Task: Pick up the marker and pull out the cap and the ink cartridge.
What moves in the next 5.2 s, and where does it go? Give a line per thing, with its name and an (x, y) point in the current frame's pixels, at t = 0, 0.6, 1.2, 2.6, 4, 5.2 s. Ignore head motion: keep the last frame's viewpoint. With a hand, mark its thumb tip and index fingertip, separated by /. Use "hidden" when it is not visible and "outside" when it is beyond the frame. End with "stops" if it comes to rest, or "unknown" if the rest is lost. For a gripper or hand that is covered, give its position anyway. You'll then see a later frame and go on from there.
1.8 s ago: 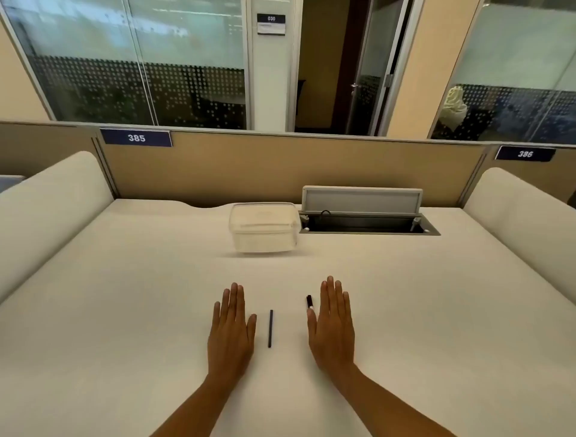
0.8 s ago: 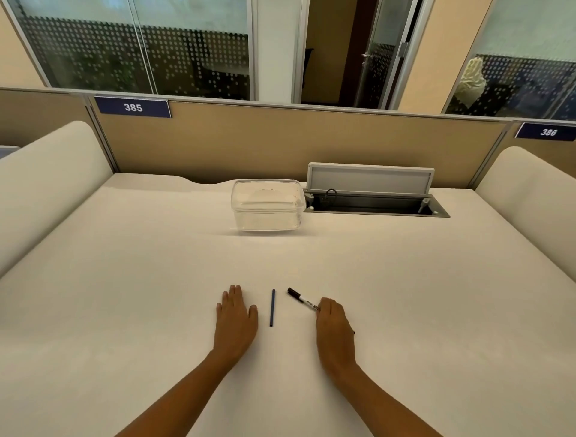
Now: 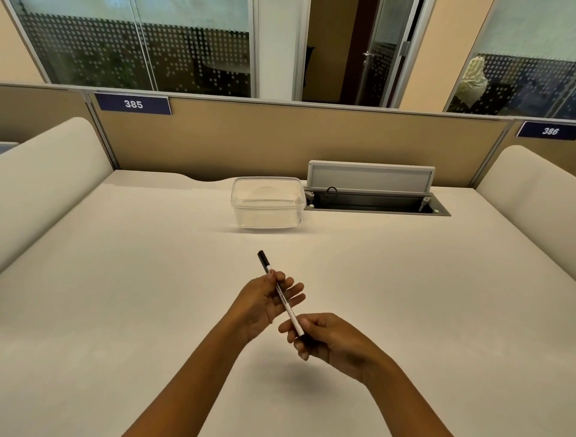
white marker with black cap: (284, 298) (274, 280) (273, 271) (275, 256) (270, 247) (283, 252)
short black end cap: (304, 340) (296, 333) (287, 325) hidden hidden hidden
left hand: (276, 270)/(286, 280) (272, 253)/(272, 265) (272, 248)/(268, 260) (274, 257)/(285, 264) (271, 254)/(276, 255) (285, 263)/(289, 266)
right hand: (299, 318)/(282, 331) (283, 329)/(286, 337) (279, 309)/(276, 325) (305, 306)/(298, 315) (286, 283)/(280, 306) (296, 304)/(299, 307)

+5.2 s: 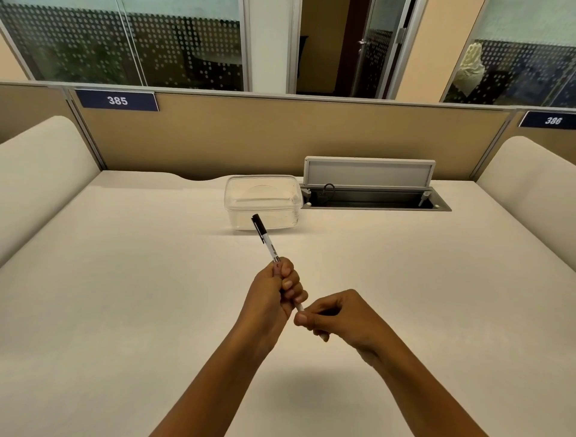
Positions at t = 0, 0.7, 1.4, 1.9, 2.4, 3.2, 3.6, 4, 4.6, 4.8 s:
white marker with black cap: (278, 266) (269, 262) (271, 267) (269, 263) (268, 257) (271, 258) (266, 257) (270, 261) stops
left hand: (282, 272)/(286, 277) (271, 267)/(277, 269) (276, 275)/(275, 271) (274, 271)/(272, 268) (271, 257)/(271, 264) (273, 262)/(276, 262) (269, 264)/(270, 263) (274, 271)/(273, 267) (268, 274)/(269, 266) (270, 276)/(272, 270)
right hand: (294, 318)/(297, 320) (296, 304)/(290, 312) (286, 312)/(294, 316) (285, 314)/(296, 315) (280, 310)/(291, 316) (282, 305)/(300, 308) (286, 294)/(278, 308) (282, 306)/(300, 309) (278, 308)/(286, 311) (277, 312)/(290, 312)

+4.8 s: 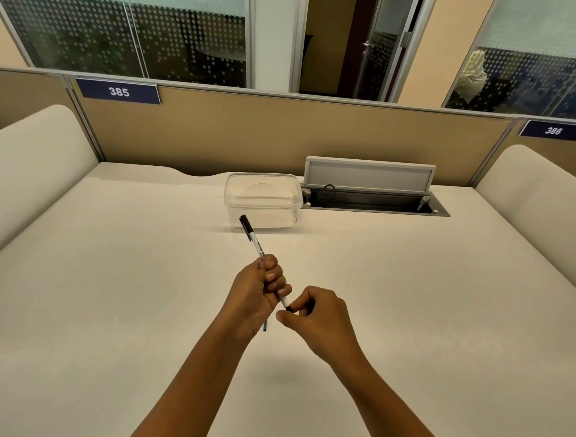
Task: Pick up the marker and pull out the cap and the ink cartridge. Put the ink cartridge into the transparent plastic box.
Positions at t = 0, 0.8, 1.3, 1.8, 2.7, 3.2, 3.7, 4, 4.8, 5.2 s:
white marker with black cap: (266, 263) (268, 266) (261, 267) (266, 264) (256, 272) (261, 271) (261, 261) (205, 229) (233, 274) (237, 281)
short black end cap: (290, 310) (291, 313) hidden hidden (291, 306) (292, 311) (293, 316) (294, 319) (324, 300) (328, 314)
left hand: (269, 275)/(271, 269) (270, 281)/(271, 273) (266, 279)/(263, 274) (269, 278)/(268, 275) (261, 277)/(262, 271) (263, 274)/(261, 270) (265, 271)/(261, 267) (221, 243)/(218, 233) (240, 286)/(236, 275) (244, 290)/(241, 284)
right hand: (275, 312)/(288, 312) (269, 318)/(292, 321) (274, 313)/(274, 319) (271, 313)/(276, 316) (286, 308)/(294, 311) (278, 303)/(264, 322) (279, 293)/(285, 320) (295, 326)/(298, 342) (326, 305)/(324, 300) (327, 317)/(330, 318)

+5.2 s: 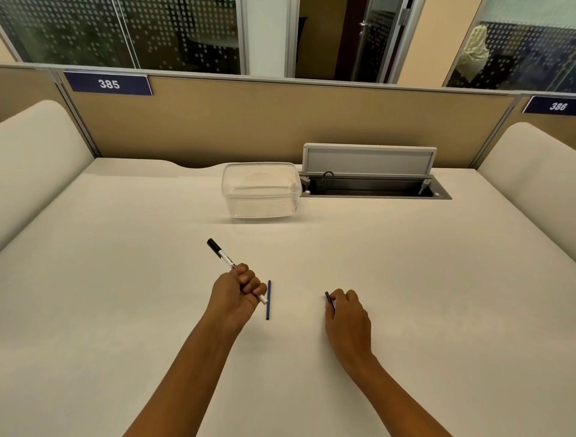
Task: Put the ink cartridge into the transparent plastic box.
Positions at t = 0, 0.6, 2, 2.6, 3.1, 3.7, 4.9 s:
white marker with black cap: (238, 271) (218, 272) (198, 300) (190, 307) (190, 303) (209, 303) (211, 303)
dark ink cartridge: hidden hidden (229, 328) (235, 325) (259, 322) (299, 287) (271, 185)
left hand: (246, 280)/(241, 274) (220, 284)/(230, 287) (210, 315)/(212, 313) (205, 311)/(200, 310) (209, 313)/(202, 307) (214, 305)/(219, 306) (213, 302)/(219, 307)
right hand: (329, 304)/(332, 305) (304, 312)/(300, 302) (286, 320)/(280, 315) (236, 328)/(238, 322) (271, 327)/(268, 324) (302, 302)/(302, 293) (277, 184)/(281, 184)

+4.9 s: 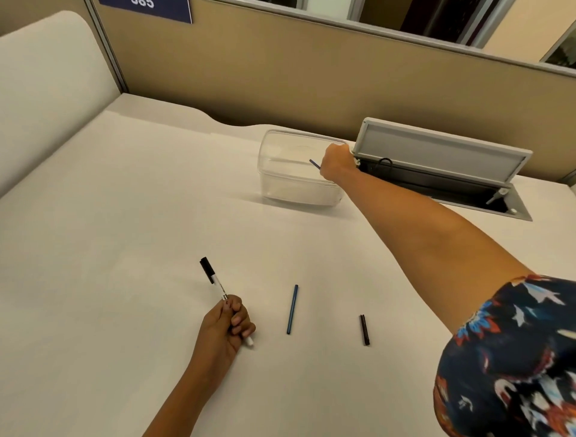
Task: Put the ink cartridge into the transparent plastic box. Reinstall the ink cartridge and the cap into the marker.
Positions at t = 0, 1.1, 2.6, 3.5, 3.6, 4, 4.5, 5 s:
white marker with black cap: (228, 303) (222, 308) (224, 305) (234, 311) (237, 313) (248, 316) (257, 329) (251, 329)
dark ink cartridge: (318, 167) (325, 199) stops
blue ink cartridge: (292, 309) (292, 309) (284, 350) (285, 354) (289, 356) (288, 363) hidden hidden
left hand: (230, 300)/(236, 311) (227, 302)/(230, 311) (228, 292)/(234, 297) (239, 298)/(244, 305) (242, 299)/(247, 306) (254, 304)/(256, 310) (265, 322)/(257, 315) (261, 321)/(259, 311)
right hand: (325, 165)/(328, 166) (313, 282)/(312, 285) (290, 358)/(289, 352) (292, 359)/(288, 350) (291, 361)/(288, 351) (293, 366)/(286, 355) (325, 342)/(330, 348) (375, 327)/(378, 328)

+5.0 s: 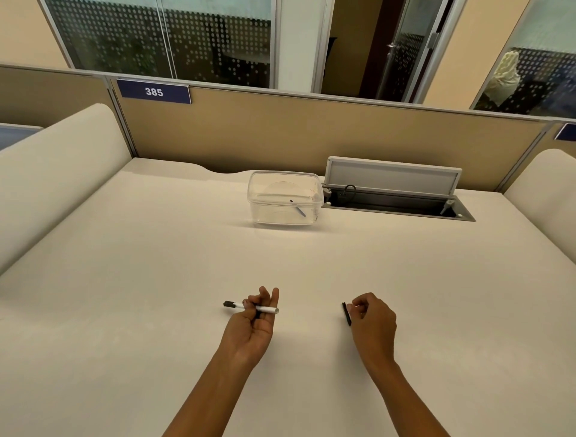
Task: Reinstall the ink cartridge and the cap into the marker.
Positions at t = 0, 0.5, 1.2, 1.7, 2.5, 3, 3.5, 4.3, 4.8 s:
white marker with black cap: (251, 307) (252, 307) (253, 307) (244, 301) (248, 288) (268, 273) (283, 264) (279, 263) (270, 262)
short black end cap: (347, 314) (346, 311) (288, 313) (286, 315) (289, 313) (299, 317) (310, 311) (306, 308) (303, 305)
left hand: (259, 303)/(256, 291) (259, 302)/(257, 292) (260, 302)/(257, 293) (248, 293)/(251, 293) (252, 280)/(264, 285) (271, 270)/(283, 282) (289, 265)/(293, 273) (288, 274)/(285, 273) (278, 268)/(276, 270)
right hand: (352, 306)/(354, 306) (352, 314)/(354, 317) (292, 320)/(291, 315) (289, 321)/(288, 314) (291, 315)/(290, 315) (302, 322)/(297, 325) (315, 306)/(310, 334) (309, 300)/(307, 328) (300, 304)/(297, 321)

